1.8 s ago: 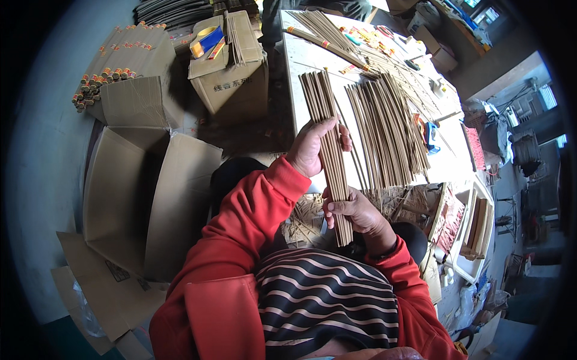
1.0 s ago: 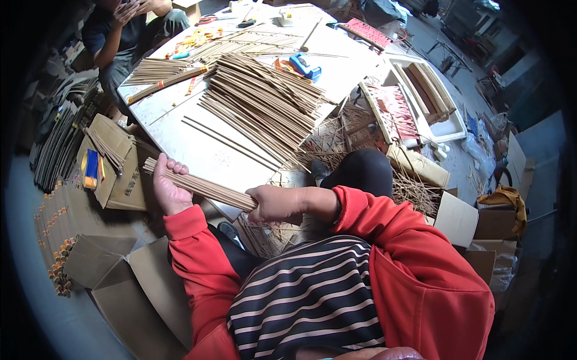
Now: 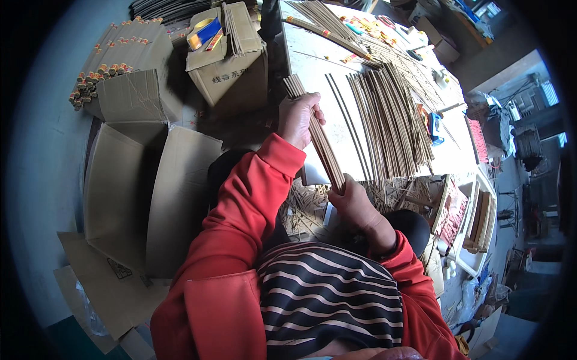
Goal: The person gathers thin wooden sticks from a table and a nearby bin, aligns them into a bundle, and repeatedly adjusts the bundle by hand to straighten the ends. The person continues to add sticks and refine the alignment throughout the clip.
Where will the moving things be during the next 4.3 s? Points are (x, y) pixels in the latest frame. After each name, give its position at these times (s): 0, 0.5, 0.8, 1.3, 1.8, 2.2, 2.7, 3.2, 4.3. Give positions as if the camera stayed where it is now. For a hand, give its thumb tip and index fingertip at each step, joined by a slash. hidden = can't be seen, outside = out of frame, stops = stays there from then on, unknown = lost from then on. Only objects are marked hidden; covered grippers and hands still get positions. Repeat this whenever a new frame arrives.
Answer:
bundle of thin wooden sticks: (321, 144) (330, 145) (327, 142) (331, 113) (350, 98) (349, 101) (354, 101) (354, 97) (373, 101)
single thin wooden stick: hidden hidden hidden hidden hidden hidden (420, 69) (528, 213) hidden
left hand: (318, 95)/(318, 101) (335, 103)/(330, 113) (335, 101)/(334, 110) (353, 93)/(344, 93) (369, 114)/(362, 110) (370, 114)/(360, 115) (374, 117)/(362, 117) (375, 116)/(365, 111) (383, 113)/(373, 107)
right hand: (329, 194)/(336, 188) (329, 193)/(332, 190) (326, 187)/(333, 184) (322, 172)/(327, 161) (318, 139)/(318, 126) (391, 82)/(400, 52) (477, 37)/(475, 36) unknown

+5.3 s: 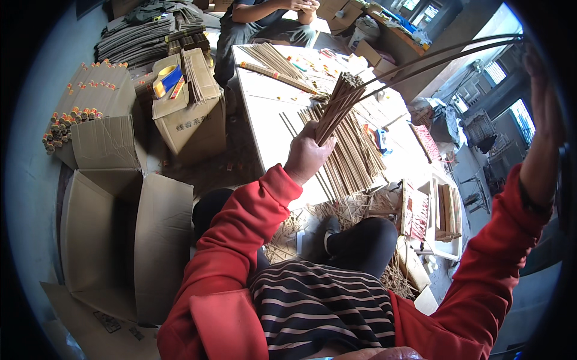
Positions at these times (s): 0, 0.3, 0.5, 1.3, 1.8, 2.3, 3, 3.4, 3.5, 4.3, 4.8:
bundle of thin wooden sticks: (325, 130) (320, 128) (321, 128) (328, 130) (328, 131) (328, 129) (316, 125) (296, 126) (295, 129) (302, 150) (302, 154)
left hand: (331, 137)/(324, 134) (329, 137)/(322, 132) (333, 137)/(325, 133) (330, 131)/(322, 130) (331, 132)/(324, 130) (329, 132)/(322, 131) (326, 134)/(320, 130) (311, 120)/(309, 122) (308, 121)/(309, 124) (296, 118)/(307, 107) (295, 123)/(306, 114)

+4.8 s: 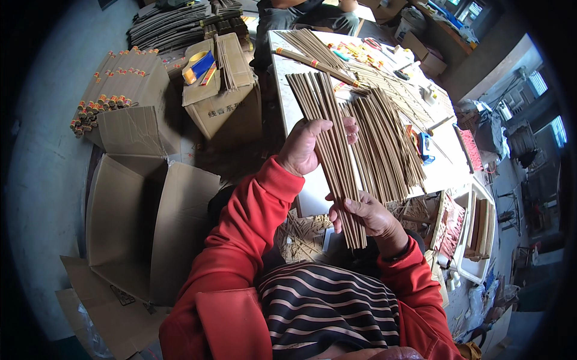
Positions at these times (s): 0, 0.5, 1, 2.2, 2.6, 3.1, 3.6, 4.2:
bundle of thin wooden sticks: (335, 159) (334, 160) (333, 162) (334, 161) (325, 166) (312, 152) (297, 148) (308, 157)
left hand: (329, 124)/(344, 113) (328, 119)/(341, 113) (329, 122)/(345, 119) (320, 128)/(346, 116) (327, 123)/(326, 123) (314, 113)/(311, 126) (295, 110)/(288, 121) (307, 122)/(301, 129)
right hand: (347, 200)/(328, 199) (351, 194)/(329, 197) (350, 194)/(329, 196) (353, 192)/(334, 199) (325, 206)/(330, 198) (317, 198)/(325, 194) (348, 178)/(356, 176) (357, 176)/(372, 176)

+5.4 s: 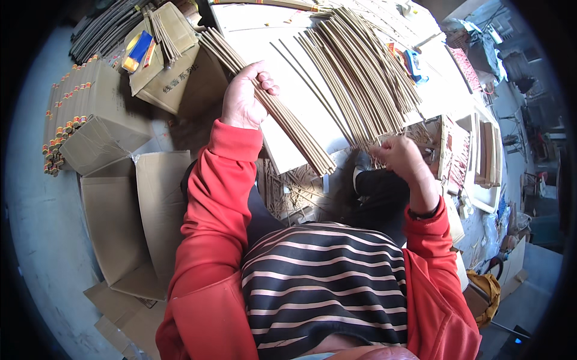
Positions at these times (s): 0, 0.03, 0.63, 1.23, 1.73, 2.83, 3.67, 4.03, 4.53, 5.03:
bundle of thin wooden sticks: (272, 104) (273, 104) (271, 103) (273, 102) (274, 101) (282, 102) (282, 102) (287, 102) (292, 95) (277, 66)
small handful of wooden sticks: hidden hidden hidden hidden hidden (352, 73) (347, 70) (347, 68) (305, 77) hidden
left hand: (264, 61)/(257, 73) (264, 61)/(256, 74) (262, 63)/(256, 77) (262, 61)/(256, 75) (266, 60)/(260, 74) (273, 64)/(269, 75) (274, 65)/(271, 74) (278, 65)/(277, 76) (285, 60)/(299, 61) (299, 60)/(291, 46)
right hand: (378, 149)/(385, 152) (375, 153)/(381, 156) (365, 124)/(366, 120) (355, 100)/(362, 101) (362, 93)/(366, 96) (368, 100)/(381, 93) (363, 95)/(374, 92) (368, 86)/(375, 88) (328, 109)/(336, 118) (281, 129)/(287, 93)

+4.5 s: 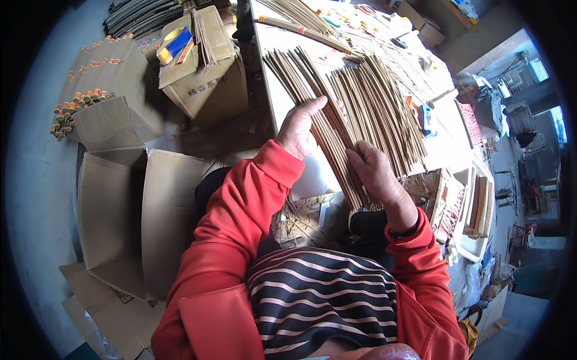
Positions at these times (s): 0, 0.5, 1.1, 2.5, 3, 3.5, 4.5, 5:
bundle of thin wooden sticks: (320, 130) (320, 103) (327, 107) (314, 138) (316, 139) (313, 137) (341, 123) (349, 125)
single thin wooden stick: hidden hidden hidden hidden hidden hidden (369, 92) (424, 121)
left hand: (322, 98)/(333, 101) (345, 105)/(340, 90) (350, 118)/(344, 93) (302, 118)/(331, 97) (300, 114)/(330, 89) (315, 101)/(325, 91) (371, 120)/(367, 99) (372, 123)/(369, 108)
right hand: (349, 150)/(354, 160) (308, 160)/(318, 128) (297, 149)/(308, 114) (321, 174)/(314, 164) (339, 146)/(309, 158) (318, 171)/(308, 160) (404, 112)/(406, 83) (464, 75)/(473, 67)

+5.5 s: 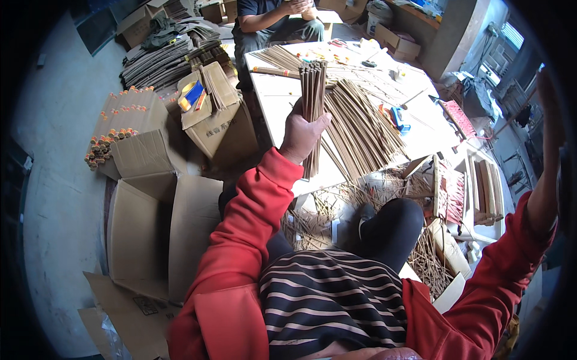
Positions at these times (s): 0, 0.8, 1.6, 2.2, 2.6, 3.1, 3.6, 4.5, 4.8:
bundle of thin wooden sticks: (312, 121) (300, 116) (296, 154) (298, 154) (297, 157) (296, 156) (298, 157) stops
left hand: (328, 115)/(322, 108) (312, 104)/(310, 101) (293, 131)/(292, 125) (296, 132)/(296, 133) (298, 132)/(296, 132) (291, 124)/(293, 127) (297, 129)/(295, 132) (294, 130)/(294, 134) (292, 127)/(292, 131)
right hand: (530, 94)/(534, 85) (383, 143)/(384, 133) (302, 190)/(300, 182) (305, 191)/(310, 188) (302, 193)/(308, 190) (305, 192)/(305, 189) (305, 192)/(310, 192) (306, 192)/(312, 189) (302, 196)/(306, 193)

